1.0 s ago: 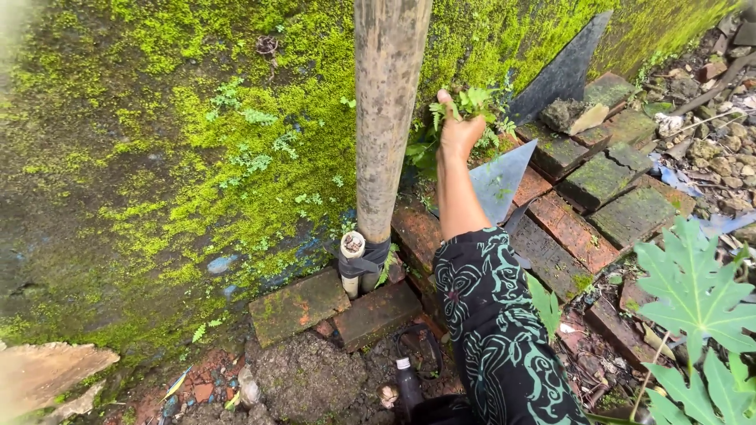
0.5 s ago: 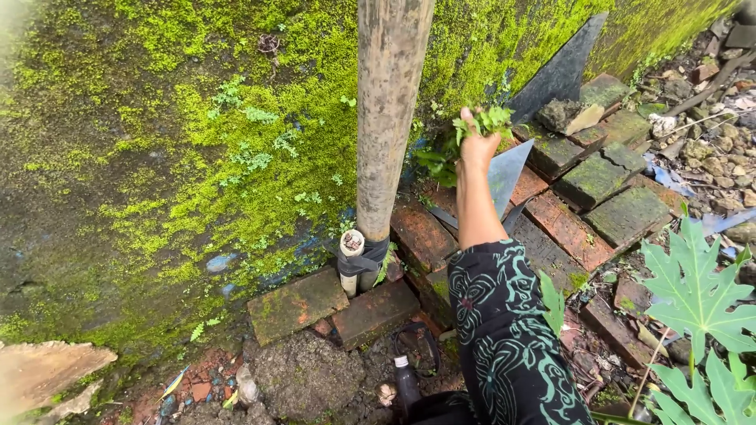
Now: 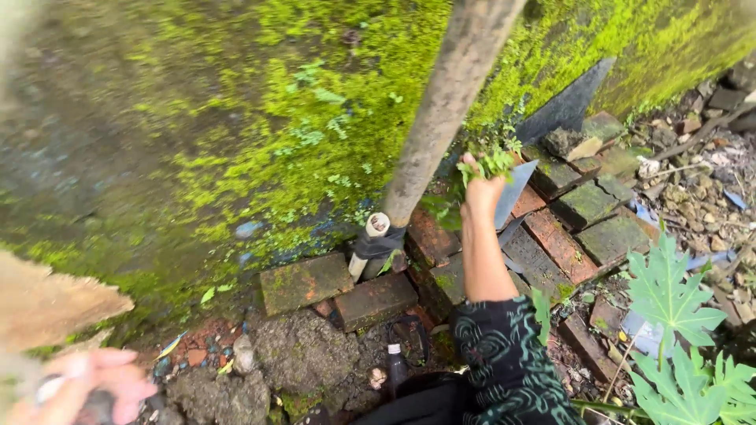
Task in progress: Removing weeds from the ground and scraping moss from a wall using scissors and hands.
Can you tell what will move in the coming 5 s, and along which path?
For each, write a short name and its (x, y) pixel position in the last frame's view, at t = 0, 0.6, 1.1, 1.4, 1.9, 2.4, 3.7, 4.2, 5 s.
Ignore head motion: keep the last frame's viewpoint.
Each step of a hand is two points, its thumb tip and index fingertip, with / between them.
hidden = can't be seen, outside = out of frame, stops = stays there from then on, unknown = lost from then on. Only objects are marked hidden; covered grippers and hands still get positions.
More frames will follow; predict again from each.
bunch of green weeds: (487, 169) (429, 237) (304, 254) (161, 307) outside outside outside outside outside
scissors with dark handles: (94, 407) outside outside outside outside outside outside outside outside
left hand: (154, 357)/(174, 365) outside outside outside outside outside outside outside outside
right hand: (464, 155)/(484, 155) (391, 225)/(412, 225) (245, 265)/(276, 253) (75, 365)/(86, 353) outside outside outside outside outside

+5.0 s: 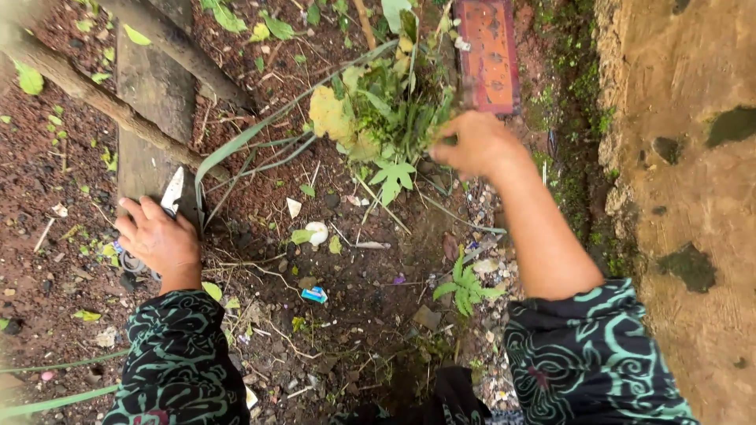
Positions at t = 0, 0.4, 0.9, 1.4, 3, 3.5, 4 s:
green fern sprig: (463, 286) (463, 286) (463, 286) (457, 294) (413, 129) (413, 129) hidden
small fern frond: (442, 128) (424, 105) (436, 120) (436, 120) hidden hidden hidden
left hand: (175, 215)/(140, 200) (174, 215)/(141, 202) (160, 217)/(143, 205) stops
right hand: (426, 146)/(432, 137) (428, 129)/(436, 132) (470, 208)/(462, 205) (464, 280)/(460, 279) (445, 270)/(437, 233) (606, 405)/(612, 376) outside

